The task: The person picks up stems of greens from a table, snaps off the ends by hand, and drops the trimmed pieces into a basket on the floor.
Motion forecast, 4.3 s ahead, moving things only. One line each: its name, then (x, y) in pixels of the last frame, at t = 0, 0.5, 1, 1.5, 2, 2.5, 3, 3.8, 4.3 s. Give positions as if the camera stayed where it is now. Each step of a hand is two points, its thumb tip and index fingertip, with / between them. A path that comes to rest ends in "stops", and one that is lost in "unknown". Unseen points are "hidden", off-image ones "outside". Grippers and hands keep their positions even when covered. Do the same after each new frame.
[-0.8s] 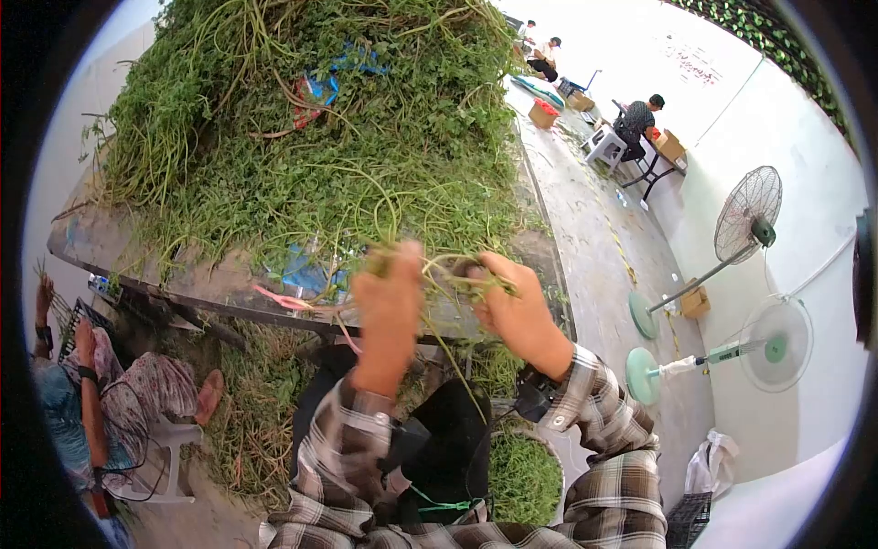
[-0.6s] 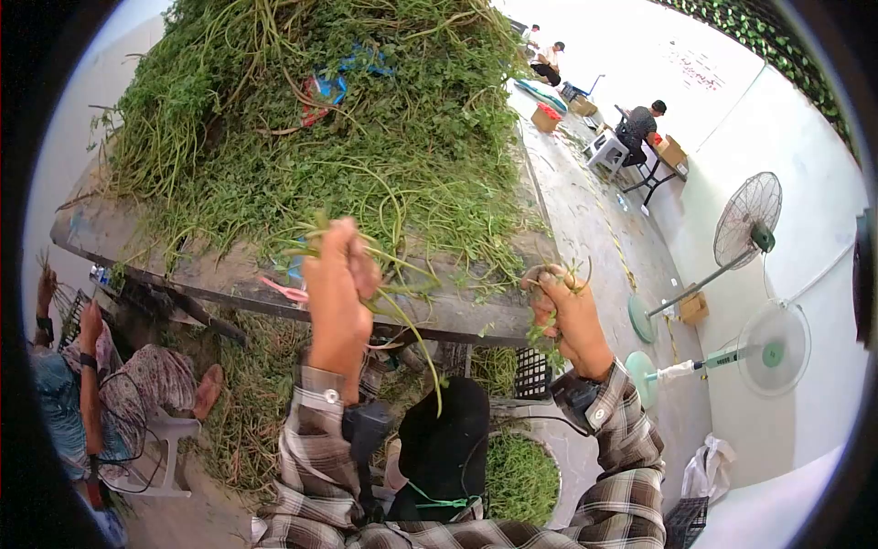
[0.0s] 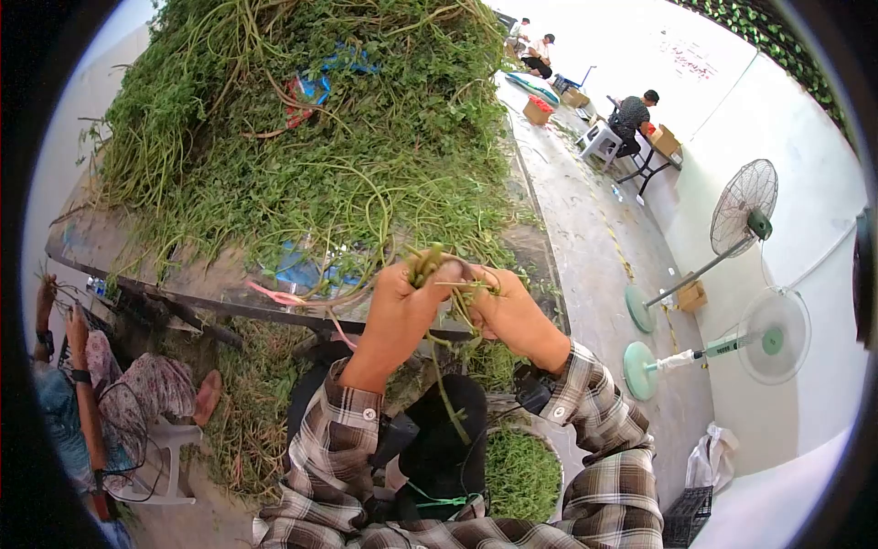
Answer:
bunch of long green stems: (423, 274) (398, 270) (383, 264) (374, 266) (414, 274) (440, 294) (389, 282) (396, 283) (414, 295)
handful of thin leafy sprigs: (476, 292) (491, 298) (498, 307) (477, 305) (525, 306) (477, 330) (563, 312) hidden hidden
left hand: (455, 261)/(462, 278) (425, 246)/(428, 281) (404, 235)/(415, 270) (385, 233)/(401, 261) (446, 263)/(450, 273) (482, 288)/(475, 310) (397, 234)/(409, 262) (406, 241)/(421, 247) (437, 254)/(452, 267)
right hand: (467, 289)/(453, 292) (489, 288)/(489, 281) (478, 294)/(463, 289) (460, 303)/(461, 309) (516, 279)/(511, 288) (459, 297)/(459, 287) (571, 272)/(565, 287) (563, 485)/(568, 484) (569, 407)/(560, 417)

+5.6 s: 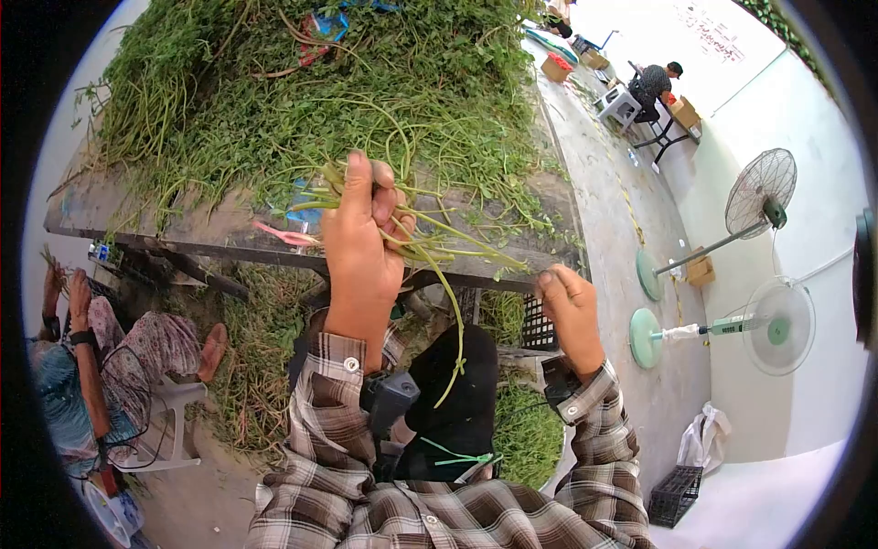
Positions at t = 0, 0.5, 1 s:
small green stem tip: (540, 273) (550, 270) (487, 356)
right hand: (546, 275)/(544, 292) (551, 273)/(551, 285) (535, 323)/(522, 311)

